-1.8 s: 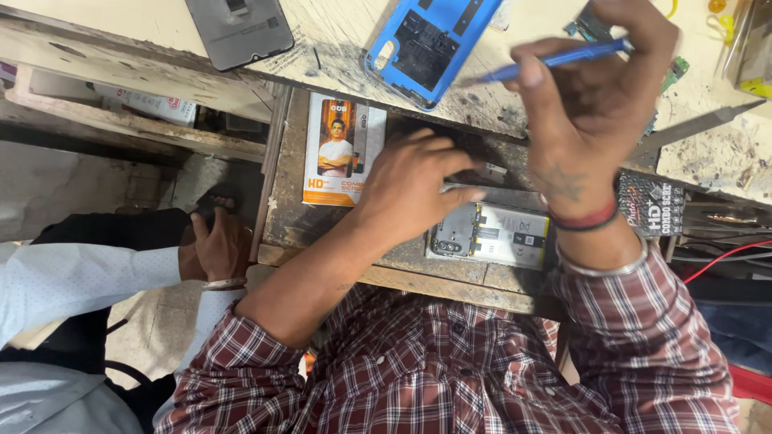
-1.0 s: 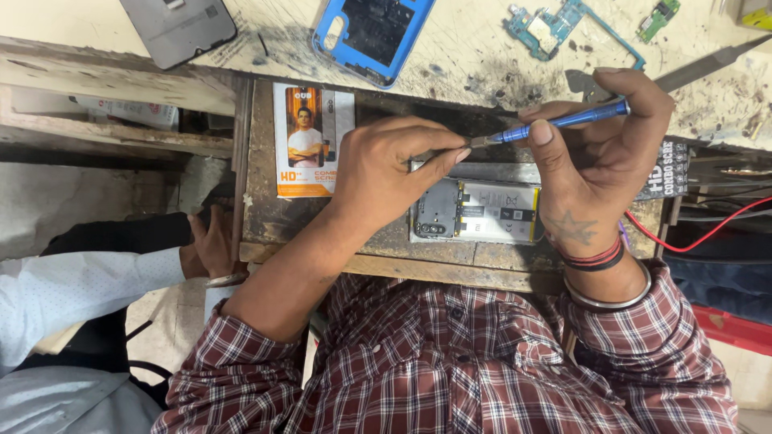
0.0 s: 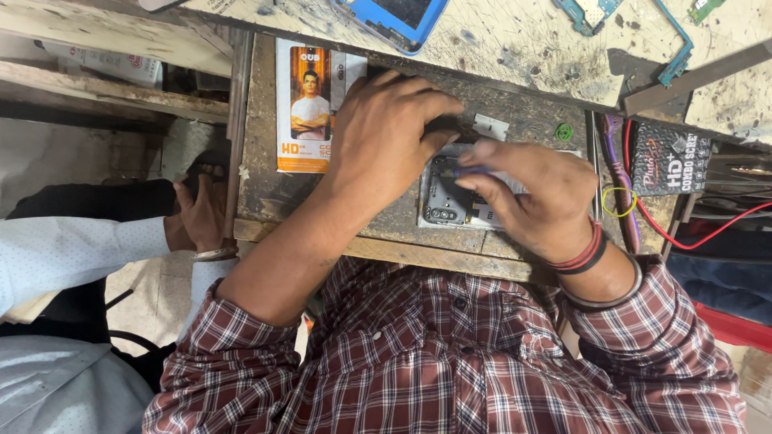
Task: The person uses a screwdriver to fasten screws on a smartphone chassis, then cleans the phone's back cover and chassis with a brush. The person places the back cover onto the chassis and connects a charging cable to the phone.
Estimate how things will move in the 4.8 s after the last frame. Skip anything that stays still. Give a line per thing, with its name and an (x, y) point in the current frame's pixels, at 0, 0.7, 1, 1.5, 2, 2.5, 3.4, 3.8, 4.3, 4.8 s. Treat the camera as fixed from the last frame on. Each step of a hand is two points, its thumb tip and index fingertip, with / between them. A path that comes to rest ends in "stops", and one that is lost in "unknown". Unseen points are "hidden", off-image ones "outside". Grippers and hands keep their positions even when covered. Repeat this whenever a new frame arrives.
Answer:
blue precision screwdriver: (473, 174) (452, 173) (474, 168) (484, 181) (569, 160) outside (632, 128) (648, 134) (620, 142) (494, 172)
left hand: (452, 137)/(455, 105) (455, 136)/(462, 104) (469, 143)/(482, 112) (475, 143)/(498, 108) (476, 170)/(481, 117) (453, 172)/(457, 116) (495, 160)/(482, 102) (513, 149)/(504, 126) (495, 161)/(487, 116) (442, 147)/(444, 122)
right hand: (456, 178)/(471, 147) (454, 179)/(458, 151) (471, 188)/(473, 158) (481, 205)/(481, 170) (532, 176)/(587, 105) outside (589, 121)/(743, 83) (597, 137)/(730, 100) (570, 145)/(686, 104) (472, 180)/(513, 138)

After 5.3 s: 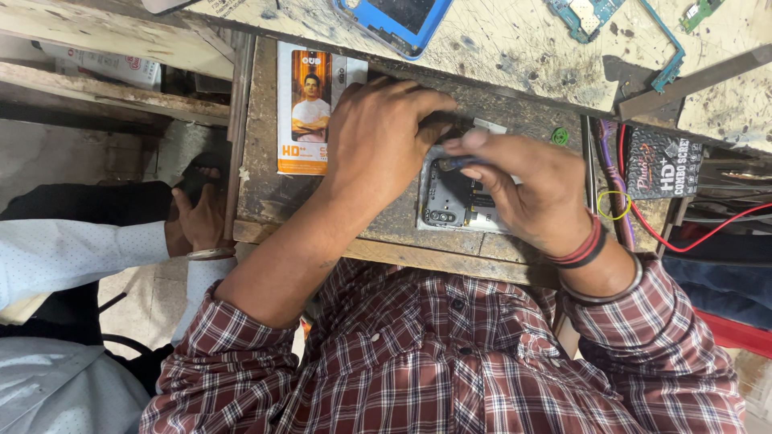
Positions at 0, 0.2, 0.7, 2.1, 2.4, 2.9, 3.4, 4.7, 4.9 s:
blue precision screwdriver: (460, 163) (465, 161) (469, 152) outside outside (600, 84) (608, 88) (591, 100) (588, 101)
left hand: (444, 128)/(447, 105) (439, 126)/(446, 106) (432, 121)/(445, 104) (436, 118)/(435, 95) (442, 114)/(436, 94) (490, 125)/(485, 87) (497, 114)/(492, 98) (487, 122)/(478, 110) (485, 122)/(475, 111)
right hand: (460, 166)/(469, 134) (455, 171)/(465, 132) (452, 160)/(465, 121) outside outside (586, 83)/(671, 49) (591, 85)/(674, 54) (573, 96)/(651, 69) (569, 100)/(650, 70)

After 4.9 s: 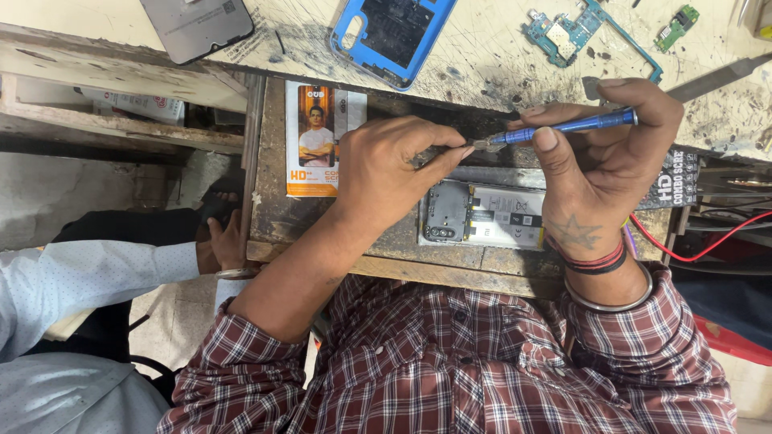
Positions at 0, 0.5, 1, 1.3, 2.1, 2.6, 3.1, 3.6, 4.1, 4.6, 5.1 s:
blue precision screwdriver: (554, 130) (553, 131) (549, 135) (550, 132) (544, 136) (557, 127) (558, 127) (559, 130) (553, 143) (563, 142) (513, 167)
left hand: (466, 150)/(457, 140) (467, 148)/(458, 139) (473, 154)/(460, 141) (475, 151)/(464, 140) (459, 148)/(459, 135) (473, 167)/(474, 153) (478, 169)/(474, 157) (471, 166)/(469, 157) (471, 167)/(469, 157) (467, 164)/(463, 150) (454, 181)/(452, 171)
right hand: (538, 129)/(604, 103) (537, 129)/(603, 103) (531, 131)/(596, 105) (532, 130)/(594, 103) (521, 134)/(583, 96) (548, 116)/(599, 80) (551, 114)/(599, 82) (544, 122)/(605, 88) (530, 145)/(601, 108) (539, 148)/(606, 106) (493, 173)/(530, 130)

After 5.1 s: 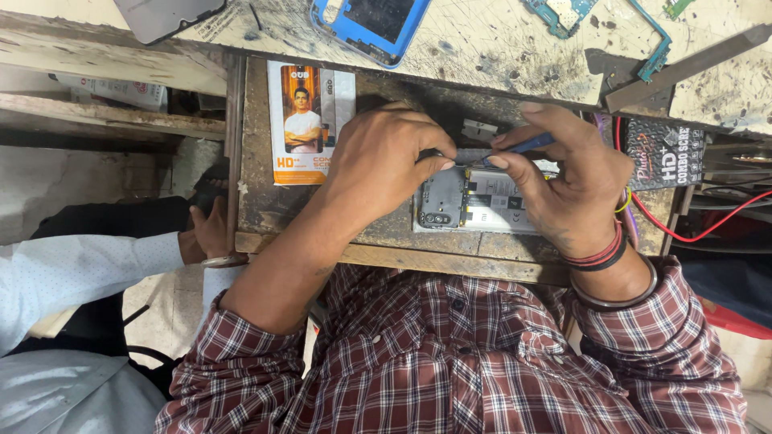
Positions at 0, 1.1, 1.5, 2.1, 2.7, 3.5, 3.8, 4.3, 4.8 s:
blue precision screwdriver: (513, 148) (490, 165) (489, 166) (560, 143) (533, 153) (485, 157) (474, 159) (443, 165) (435, 168)
left hand: (450, 165)/(447, 154) (452, 170)/(451, 156) (457, 170)/(445, 150) (458, 156)/(454, 139) (460, 162)/(455, 143) (425, 159)/(426, 134) (420, 159)/(424, 138) (423, 186)/(423, 138) (426, 200)/(419, 138)
right hand: (491, 155)/(531, 106) (486, 179)/(488, 141) (485, 183)/(497, 141) (527, 149)/(598, 107) (511, 157)/(571, 125) (465, 161)/(501, 117) (456, 163)/(486, 118) (440, 173)/(441, 132) (434, 175)/(435, 138)

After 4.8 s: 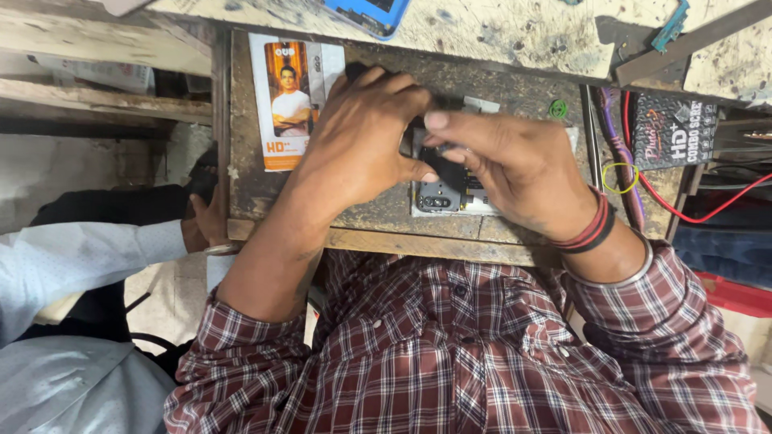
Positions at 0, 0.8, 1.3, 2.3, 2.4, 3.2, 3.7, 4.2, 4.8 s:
blue precision screwdriver: (439, 145) (443, 143) outside (596, 47) (581, 78) (560, 100) (565, 100) (519, 180) (476, 207)
left hand: (429, 181)/(421, 113) (426, 184)/(421, 116) (420, 185)/(418, 123) (450, 128)/(435, 66) (463, 137)/(456, 72) (466, 132)/(456, 112) (471, 118)/(464, 105) (456, 153)/(457, 143) (448, 162)/(452, 151)
right hand: (438, 152)/(439, 111) (441, 154)/(441, 103) outside (590, 34)/(681, 10) (574, 68)/(650, 49) (539, 97)/(606, 72) (543, 97)/(609, 73) (500, 190)/(533, 147) (471, 220)/(481, 183)

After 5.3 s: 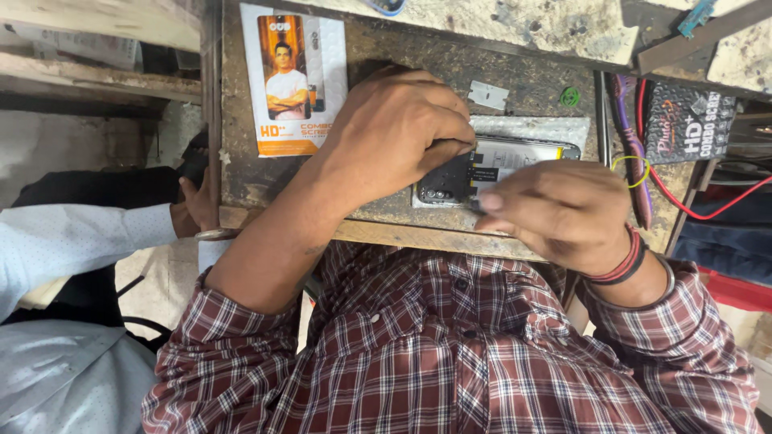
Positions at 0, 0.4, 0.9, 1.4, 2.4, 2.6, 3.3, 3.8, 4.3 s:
blue precision screwdriver: (480, 210) (471, 209) (475, 208) (605, 128) (585, 125) (582, 126) (540, 182) (472, 205) (446, 208)
left hand: (461, 153)/(465, 139) (462, 147)/(463, 139) (470, 134)/(468, 129) (481, 122)/(479, 109) (477, 128)/(478, 117) (474, 128)/(476, 115) (462, 145)/(470, 136) (455, 158)/(462, 143) (453, 157)/(460, 145)
right hand: (478, 219)/(482, 192) (485, 217)/(481, 205) (490, 220)/(483, 206) (593, 121)/(676, 110) (569, 124)/(649, 104) (567, 125)/(646, 106) (520, 200)/(570, 150) (463, 216)/(485, 190) (457, 212)/(447, 208)

